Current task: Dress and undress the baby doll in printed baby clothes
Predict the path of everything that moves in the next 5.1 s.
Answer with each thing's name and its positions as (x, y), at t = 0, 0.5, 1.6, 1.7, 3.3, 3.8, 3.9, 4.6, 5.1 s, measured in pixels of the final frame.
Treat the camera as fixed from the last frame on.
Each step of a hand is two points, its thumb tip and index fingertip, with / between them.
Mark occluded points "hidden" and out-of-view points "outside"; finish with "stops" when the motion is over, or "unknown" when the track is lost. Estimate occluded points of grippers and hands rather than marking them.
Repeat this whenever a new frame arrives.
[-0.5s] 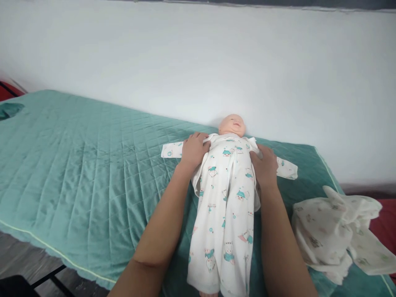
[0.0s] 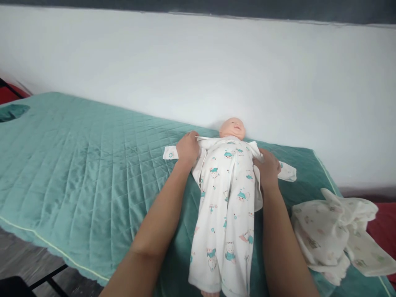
baby doll: (228, 165) (228, 165) (228, 165) (228, 165) (241, 166) (236, 169) (235, 169) (234, 164) (229, 162)
white baby shirt with teal print: (202, 163) (198, 163) (199, 166) (199, 166) (205, 171) (200, 174) (199, 175) (198, 174) (259, 175)
left hand: (193, 138)/(198, 136) (190, 145)/(190, 142) (192, 146)/(192, 143) (193, 146)/(192, 144) (184, 153)/(191, 147) (187, 152)/(192, 142) (187, 153)/(191, 142) (184, 151)/(186, 141) (259, 159)/(257, 159)
right hand: (256, 159)/(255, 150) (262, 158)/(261, 152) (262, 150)/(257, 151) (260, 148)/(256, 149) (215, 144)/(209, 142) (202, 152)/(200, 149) (204, 149)/(202, 145) (266, 163)/(261, 152) (264, 161)/(262, 151)

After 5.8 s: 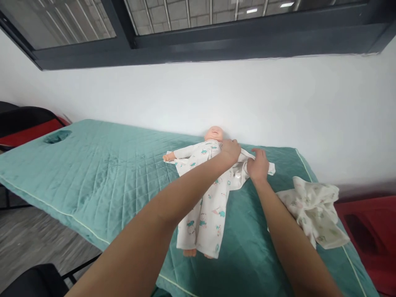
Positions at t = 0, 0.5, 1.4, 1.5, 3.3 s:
baby doll: (209, 158) (207, 158) (197, 158) (197, 159) (211, 159)
white baby shirt with teal print: (239, 174) (238, 174) (234, 175) (234, 175) (226, 168)
left hand: (235, 155)/(238, 148) (238, 160)/(241, 158) (228, 158)/(231, 154) (230, 159)/(232, 155) unknown
right hand: (253, 158)/(251, 150) (251, 159)/(250, 152) (259, 158)/(257, 152) (258, 158)/(256, 151) (225, 159)/(235, 150)

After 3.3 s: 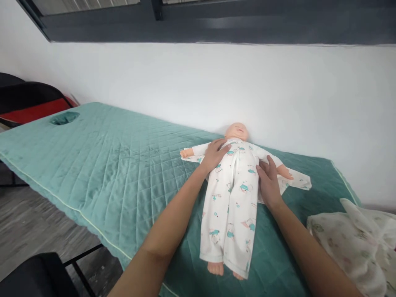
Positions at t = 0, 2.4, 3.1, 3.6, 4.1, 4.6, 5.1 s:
white baby pants with teal print: (231, 205) (232, 210) (229, 213) (229, 215) (229, 219) (232, 205) (231, 212)
right hand: (257, 167)/(267, 156) (282, 166)/(301, 157) (239, 172)/(247, 176) (256, 179)/(270, 196) (247, 211)/(247, 196) (245, 199)/(248, 189) (252, 198)/(255, 200)

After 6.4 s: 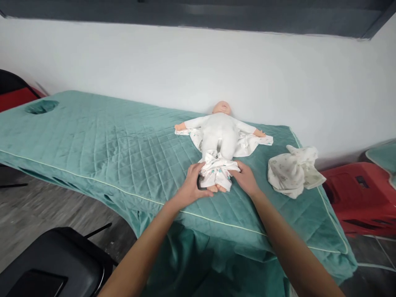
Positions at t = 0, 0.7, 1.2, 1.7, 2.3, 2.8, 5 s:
white baby shirt with teal print: (246, 144) (246, 144) (246, 144) (246, 144) (246, 144) (246, 144) (223, 142)
white baby pants with teal print: (217, 172) (220, 193) (228, 216) (250, 177) (272, 187) (209, 81) (163, 157)
left hand: (215, 194)/(207, 163) (214, 193)/(215, 179) (201, 198)/(212, 195) (215, 80)/(209, 89) (198, 94)/(194, 103) outside (156, 178)/(166, 163)
right hand: (228, 169)/(229, 170) (225, 193)/(228, 193) (240, 197)/(248, 200) (281, 69)/(280, 100) (312, 92)/(318, 120) unknown

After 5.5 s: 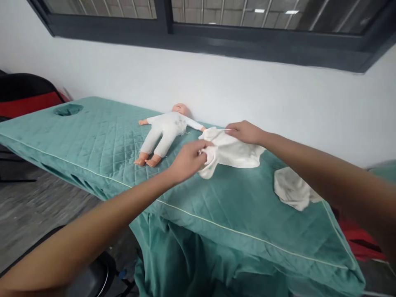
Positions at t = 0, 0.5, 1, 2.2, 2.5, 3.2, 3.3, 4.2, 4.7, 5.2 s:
white baby shirt with teal print: (236, 149) (308, 203) (300, 191) outside (56, 286) (102, 242) stops
white baby pants with teal print: (209, 161) (270, 193) (317, 226) outside outside (112, 241) stops
cream printed baby shirt: (294, 188) (294, 188) (294, 188) (294, 188) (294, 188) (297, 181) (294, 177) (226, 166) (228, 164) (230, 163)
left hand: (204, 155)/(214, 152) (256, 146)/(260, 145) (289, 213)/(293, 165) (89, 269)/(68, 269) unknown
right hand: (225, 132)/(224, 135) (295, 168)/(280, 159) (278, 187)/(261, 166) (230, 217)/(224, 213) (271, 225)/(261, 219) (291, 182)/(294, 179) (283, 176)/(286, 174) (233, 172)/(233, 167) (257, 170)/(258, 171) (221, 176)/(219, 170)

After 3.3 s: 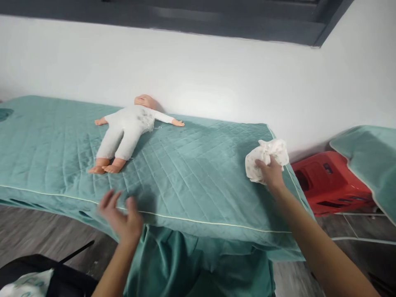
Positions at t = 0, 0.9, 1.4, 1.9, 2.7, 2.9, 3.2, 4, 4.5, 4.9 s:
cream printed baby shirt: (266, 159) (201, 158) (202, 156) (204, 155) (202, 161) (202, 161) (202, 161) (197, 154) (218, 144) (212, 166)
cream printed baby pants: hidden (189, 173) (192, 170) (194, 169) hidden hidden hidden (288, 182) stops
left hand: (175, 183)/(177, 170) (180, 153)/(195, 151) (174, 153)/(189, 148) (176, 154)/(191, 149) (174, 153)/(188, 148) (175, 153)/(189, 148) (177, 153)/(189, 147) (173, 149)/(179, 139) (150, 116)/(161, 110) (171, 141)/(169, 138)
right hand: (255, 160)/(258, 158) (206, 165)/(205, 159) (228, 159)/(229, 160) (191, 171)/(189, 166) unknown

